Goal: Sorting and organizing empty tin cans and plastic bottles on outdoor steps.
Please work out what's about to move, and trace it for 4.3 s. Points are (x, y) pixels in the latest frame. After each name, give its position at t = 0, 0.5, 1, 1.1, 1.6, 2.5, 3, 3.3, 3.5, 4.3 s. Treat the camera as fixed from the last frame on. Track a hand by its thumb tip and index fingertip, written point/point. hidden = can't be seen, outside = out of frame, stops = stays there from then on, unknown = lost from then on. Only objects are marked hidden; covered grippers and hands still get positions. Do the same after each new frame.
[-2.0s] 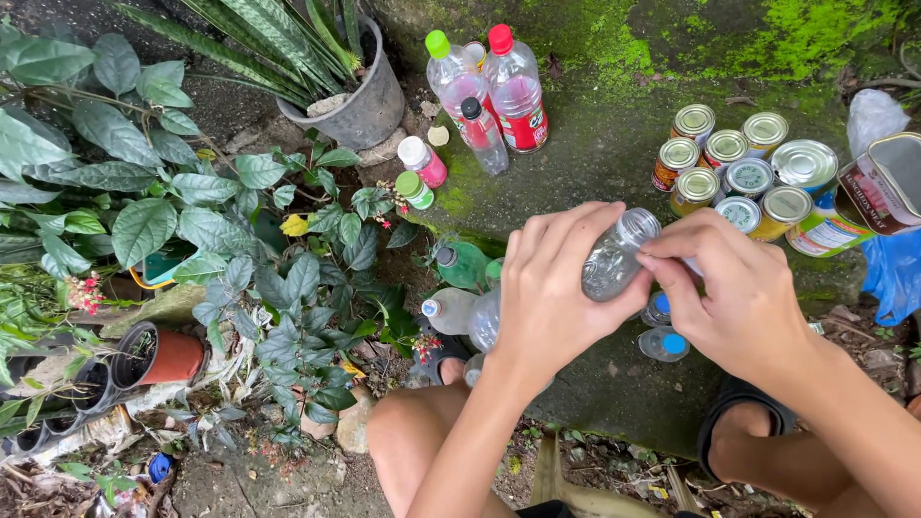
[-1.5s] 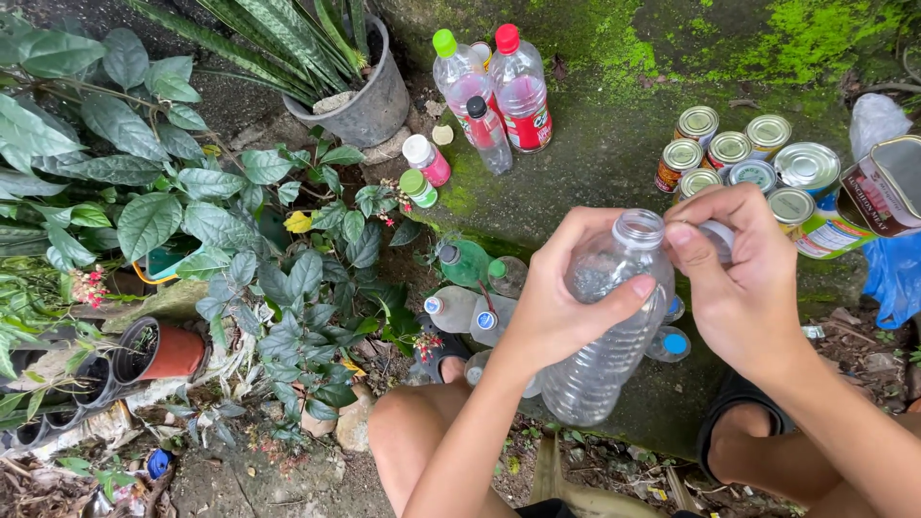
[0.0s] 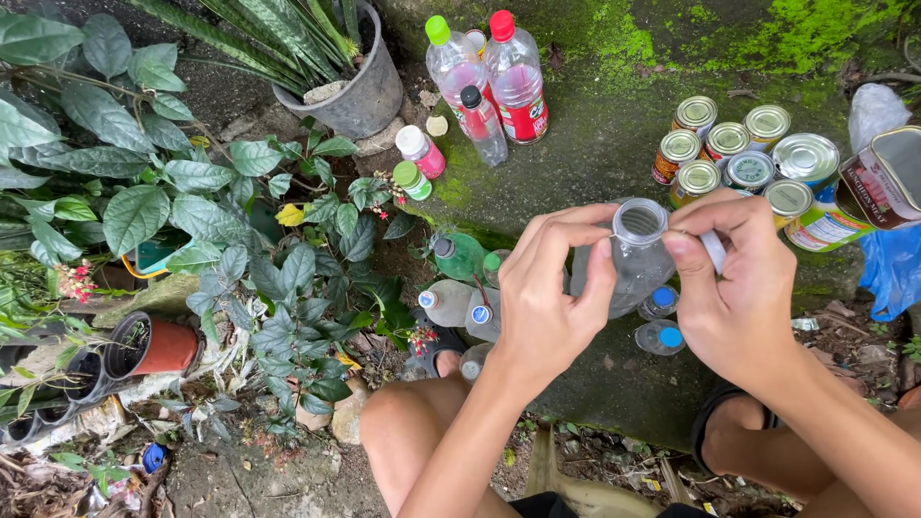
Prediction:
clear ribbed plastic bottle: (625, 268) (610, 280) (608, 280) (611, 288) (609, 317) (613, 326) (615, 332) (623, 262) (618, 273) (619, 309)
white plastic bottle cap: (714, 252) (688, 258) (671, 258) (676, 258) (683, 267) (698, 271) (701, 281) (714, 277) (690, 289) (692, 287)
left hand: (607, 242)/(599, 232) (603, 245)/(595, 227) (595, 240)/(584, 234) (594, 239)/(583, 233) (628, 256)/(619, 216) (660, 303)/(652, 245) (648, 308)/(649, 275) (645, 261)/(632, 217) (644, 266)/(635, 220) (640, 256)/(638, 232)
right hand: (669, 232)/(692, 227) (647, 245)/(673, 236) (642, 237)/(652, 234) (645, 237)/(653, 237) (654, 243)/(659, 244) (666, 242)/(673, 253) (662, 253)/(670, 256) (679, 245)/(688, 250) (656, 261)/(667, 264) (659, 257)/(665, 263)

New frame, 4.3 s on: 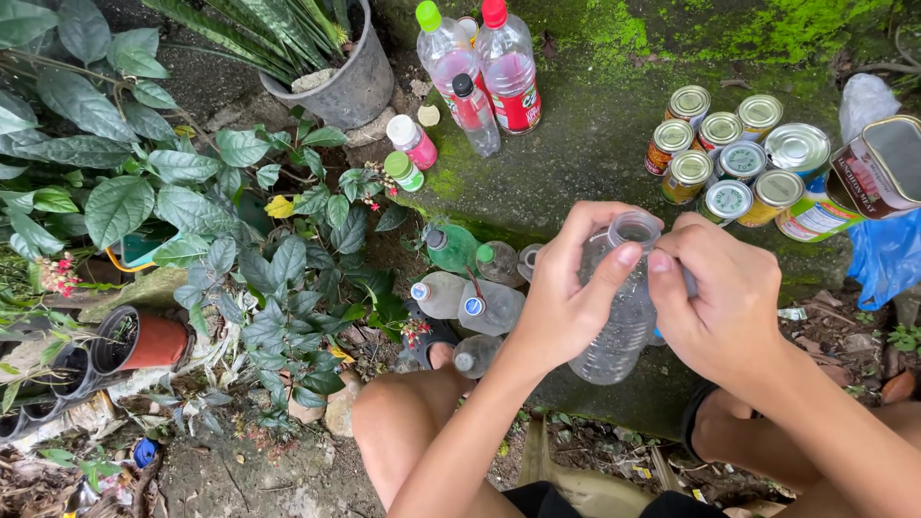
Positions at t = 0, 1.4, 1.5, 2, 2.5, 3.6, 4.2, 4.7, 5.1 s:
clear ribbed plastic bottle: (616, 302) (621, 334) (621, 335) (612, 323) (592, 256) (555, 204) (555, 172) (536, 168) (551, 165)
white plastic bottle cap: (689, 281) (691, 279) (689, 277) (709, 256) (731, 234) (660, 230) (655, 226) (638, 205) (647, 197)
left hand: (638, 249)/(636, 225) (627, 266)/(636, 232) (624, 265)/(634, 231) (635, 274)/(636, 236) (637, 270)/(614, 221) (646, 258)/(640, 211) (638, 237)/(639, 190) (622, 220)/(627, 174) (625, 218)/(631, 172)
right hand: (657, 250)/(663, 256) (657, 246)/(659, 256) (656, 246)/(658, 257) (670, 255)/(669, 260) (687, 252)/(727, 209) (648, 256)/(668, 203) (665, 231)/(689, 212) (651, 234)/(650, 190) (634, 219)/(664, 186)

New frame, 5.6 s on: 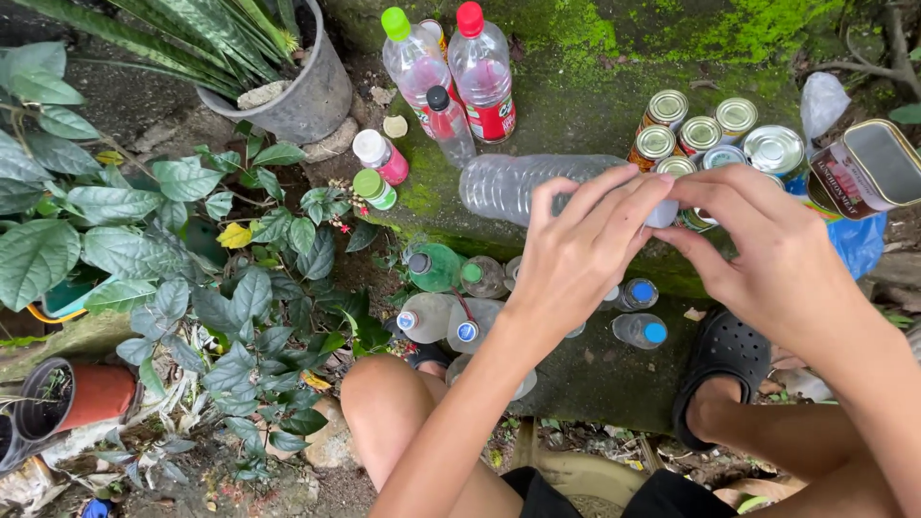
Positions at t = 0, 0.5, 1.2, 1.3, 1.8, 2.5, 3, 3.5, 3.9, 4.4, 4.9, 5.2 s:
clear ribbed plastic bottle: (550, 190) (568, 197) (661, 238) (664, 233) (660, 255) (659, 207) (667, 226) (664, 232) (672, 252) (684, 256) stops
white plastic bottle cap: (662, 210) (674, 215) (687, 211) (711, 214) (720, 188) (693, 163) (697, 172) (692, 167) (703, 179) (713, 188) (716, 179) (719, 183)
left hand: (644, 230)/(660, 177) (663, 240)/(666, 190) (714, 283)/(650, 171) (698, 291)/(668, 173) (703, 300)/(667, 172) (697, 239)/(629, 156) (714, 269)/(637, 171) (715, 267)/(633, 172) (721, 293)/(649, 183) (736, 304)/(655, 186) (737, 293)/(673, 191) (737, 294)/(676, 192)
right hand: (664, 240)/(674, 197) (673, 248)/(689, 194) (732, 222)/(731, 211) (753, 219)/(750, 210) (743, 178)/(743, 170) (717, 195)/(726, 196) (733, 194)/(748, 188) (743, 192)/(753, 188) (765, 207)/(744, 166) (756, 208)/(748, 177) (757, 203)/(750, 170) (741, 209)/(760, 164)

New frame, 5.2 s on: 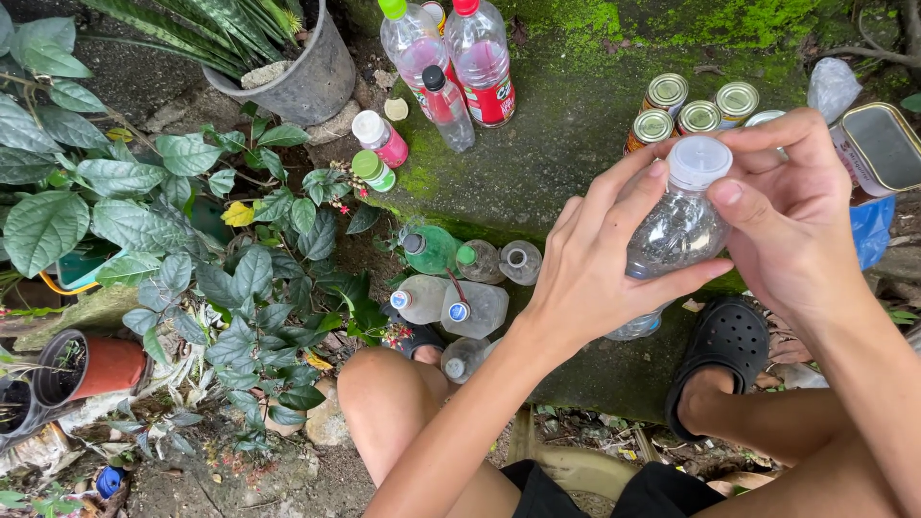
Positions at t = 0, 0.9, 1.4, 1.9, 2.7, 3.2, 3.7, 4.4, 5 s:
clear ribbed plastic bottle: (669, 237) (656, 289) (651, 284) (641, 290) (635, 296) (620, 298) (631, 294) (622, 295) (622, 279)
white plastic bottle cap: (699, 163) (668, 184) (664, 180) (659, 179) (657, 186) (653, 182) (660, 199) (635, 199) (648, 202)
left hand: (716, 276)/(655, 170) (651, 210)/(633, 183) (649, 208)/(649, 172) (649, 201)/(647, 172) (641, 207)/(654, 178) (643, 200)/(644, 167) (665, 225)/(650, 190) (634, 216)/(626, 194) (636, 208)/(642, 193)
right hand: (720, 189)/(740, 144) (697, 201)/(689, 158) (686, 202)/(688, 161) (680, 197)/(689, 172) (691, 197)/(688, 177) (683, 204)/(672, 164) (677, 219)/(680, 189) (658, 226)/(655, 182) (670, 224)/(675, 188)

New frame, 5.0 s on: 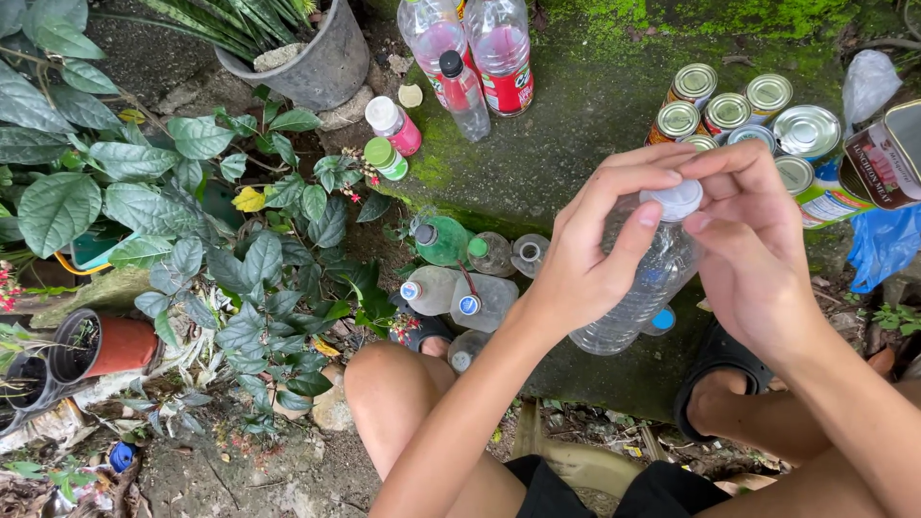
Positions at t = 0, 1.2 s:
clear ribbed plastic bottle: (640, 276) (625, 301)
left hand: (659, 204)/(667, 189) (641, 189)/(670, 188)
right hand: (693, 222)/(701, 185) (717, 198)/(692, 175)

